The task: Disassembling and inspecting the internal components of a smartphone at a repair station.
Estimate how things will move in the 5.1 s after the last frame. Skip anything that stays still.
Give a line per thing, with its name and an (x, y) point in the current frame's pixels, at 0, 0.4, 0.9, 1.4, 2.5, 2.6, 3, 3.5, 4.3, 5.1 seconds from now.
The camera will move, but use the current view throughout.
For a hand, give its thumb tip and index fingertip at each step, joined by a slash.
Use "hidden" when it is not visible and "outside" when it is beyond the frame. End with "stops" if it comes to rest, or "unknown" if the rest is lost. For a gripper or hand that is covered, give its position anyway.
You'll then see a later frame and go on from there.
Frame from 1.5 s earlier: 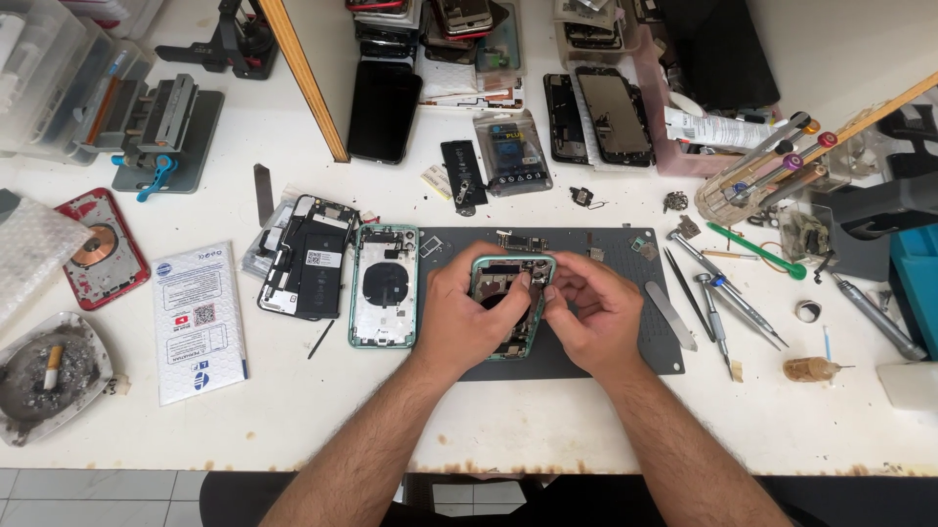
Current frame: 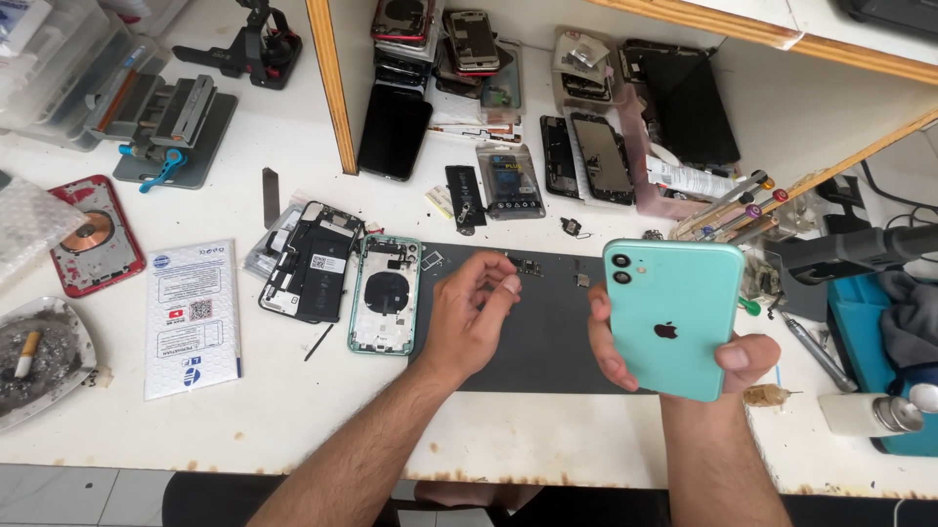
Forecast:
mint green phone housing with internal components: (670, 319) (679, 325) (562, 296) (540, 300) (507, 319) (506, 318) (504, 316) (520, 332) stops
mint green phone housing, stripped: (385, 294) (385, 294) (385, 294) (385, 294) (385, 294) (385, 294) (425, 313) (446, 378) (451, 369) (454, 371)
left hand: (512, 283)/(514, 278) (514, 277)/(513, 274) (503, 271)/(530, 276) (504, 271)/(495, 236) (427, 310)/(365, 270) (428, 310)/(366, 270) (456, 342)/(383, 290) (459, 391)/(436, 335) (426, 368)/(440, 325) (444, 370)/(446, 324)
right hand: (719, 355)/(612, 280) (739, 366)/(628, 252) (547, 344)/(559, 251) (513, 333)/(565, 261) (502, 361)/(528, 300) (504, 364)/(527, 301) (509, 361)/(531, 301) (696, 334)/(700, 314) (783, 323)/(770, 312) (733, 328)/(710, 316)

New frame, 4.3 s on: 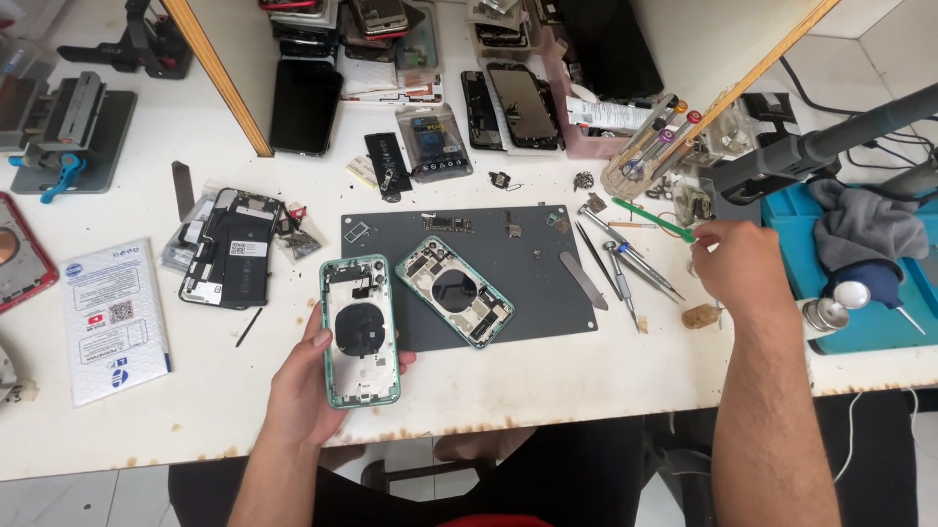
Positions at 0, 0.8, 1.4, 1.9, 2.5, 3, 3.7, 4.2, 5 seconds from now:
mint green phone housing, stripped: (361, 331) (368, 332) (370, 334) (364, 336) (375, 356) (368, 355) (361, 329) (361, 333) (334, 347)
black tweezers: (598, 259) (598, 259) (598, 259) (588, 244) (522, 288) (447, 301) (454, 291) (481, 289) (433, 313)
left hand: (330, 332)/(351, 290) (352, 331)/(360, 289) (355, 326)/(368, 290) (323, 320)/(375, 295) (336, 338)/(404, 321) (336, 343)/(402, 318) (361, 356)/(371, 301) (409, 356)/(353, 302) (362, 369)/(335, 318)
right hand: (706, 244)/(694, 236) (660, 257)/(641, 249) (668, 260)/(654, 252) (600, 261)/(609, 271) (508, 290)/(485, 269) (440, 306)/(419, 294) (455, 298)/(441, 282) (503, 297)/(456, 256) (405, 317)/(392, 310)

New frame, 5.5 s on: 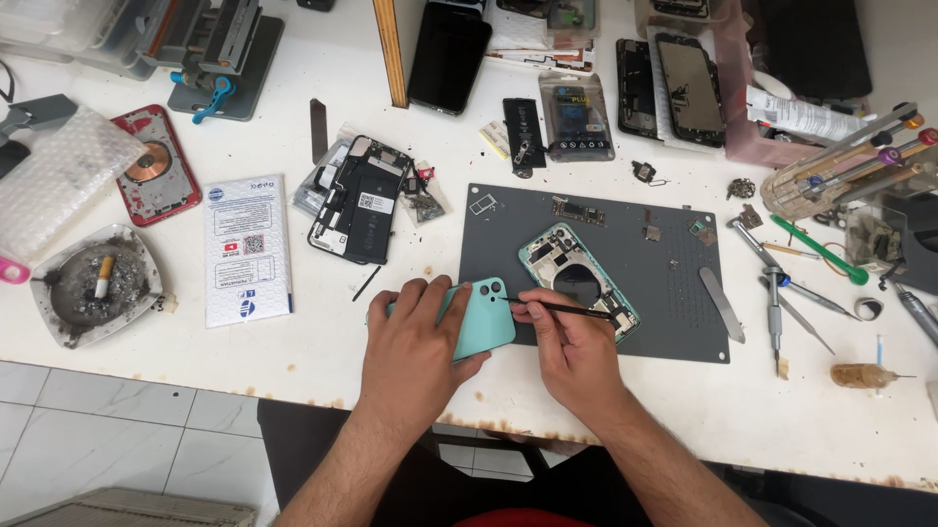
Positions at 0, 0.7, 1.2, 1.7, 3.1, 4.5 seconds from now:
mint green phone housing, stripped: (460, 322) (462, 320) (440, 294) (464, 326) stops
black tweezers: (560, 307) (566, 305) (591, 300) (604, 311) (580, 314) (581, 311)
left hand: (477, 353)/(463, 293) (478, 354)/(465, 291) (466, 293)/(451, 278) (464, 280)/(489, 337) (468, 287)/(490, 345) (481, 289)/(500, 339)
right hand: (538, 308)/(524, 297) (541, 304)/(525, 294) (564, 298)/(548, 284) (567, 302)/(560, 284) (548, 308)/(539, 296) (549, 306)/(539, 291)

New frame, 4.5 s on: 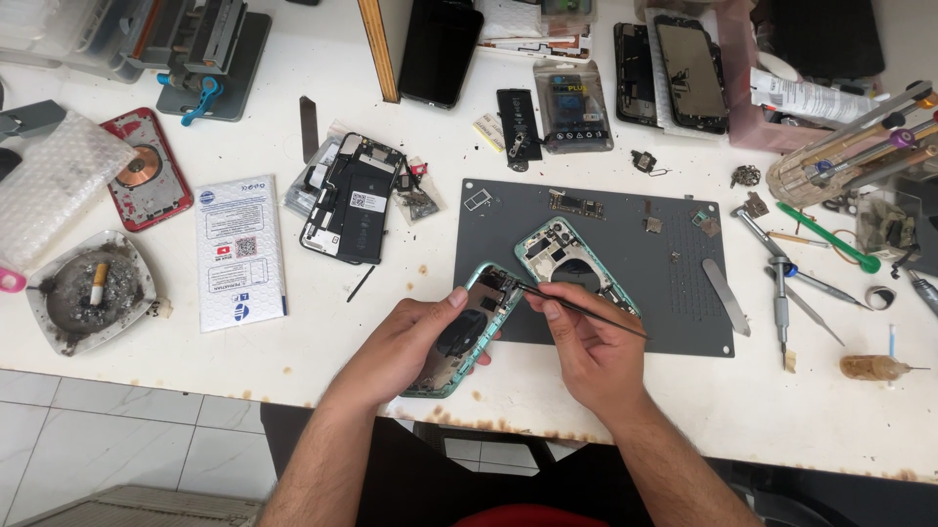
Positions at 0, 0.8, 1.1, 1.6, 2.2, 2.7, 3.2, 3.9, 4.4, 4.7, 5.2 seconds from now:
mint green phone housing, stripped: (462, 331) (463, 331) (463, 331) (463, 331) (463, 332) (463, 333) (464, 333) (444, 323) (274, 286) (193, 277) (257, 262)
black tweezers: (583, 310) (587, 314) (590, 312) (587, 312) (587, 313) (587, 307) (589, 310) (639, 290) (670, 227) (672, 224) (678, 231)
left hand: (476, 293)/(500, 342) (467, 294)/(494, 353) (468, 293)/(491, 349) (473, 299)/(495, 346) (467, 295)/(492, 348) (469, 294)/(483, 361) (470, 292)/(480, 363) (441, 273)/(456, 314) (242, 235)/(243, 255) (151, 238)/(124, 243) (255, 235)/(209, 232)
right hand: (550, 306)/(539, 291) (551, 305)/(539, 295) (553, 304)/(539, 296) (550, 306)/(539, 294) (552, 309)/(543, 292) (554, 305)/(541, 290) (551, 305)/(537, 293) (596, 281)/(584, 267) (627, 225)/(618, 214) (639, 221)/(624, 216) (643, 227)/(634, 215)

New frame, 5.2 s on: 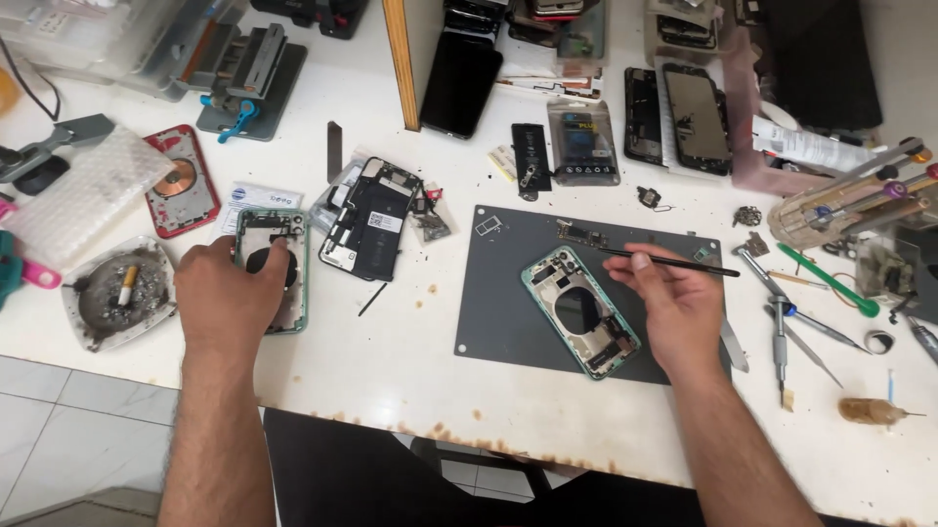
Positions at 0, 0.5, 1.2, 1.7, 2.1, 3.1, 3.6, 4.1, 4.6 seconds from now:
black tweezers: (670, 262) (668, 261) (653, 267) (659, 266) (676, 260) (667, 257) (666, 256) (649, 262) (642, 260)
left hand: (272, 246)/(230, 240) (518, 300)/(495, 275) (559, 297)/(529, 251) (579, 299)/(565, 244) (611, 317)/(546, 248) (603, 343)/(581, 278) (599, 337)/(579, 277) (591, 328)/(576, 280) (591, 326)/(578, 278)
right hand: (637, 257)/(629, 245) (636, 256)/(626, 247) (621, 267)/(610, 257) (626, 267)/(615, 257) (646, 258)/(634, 247) (638, 254)/(623, 253) (636, 256)/(624, 255) (619, 267)/(607, 268) (612, 269)/(603, 267)

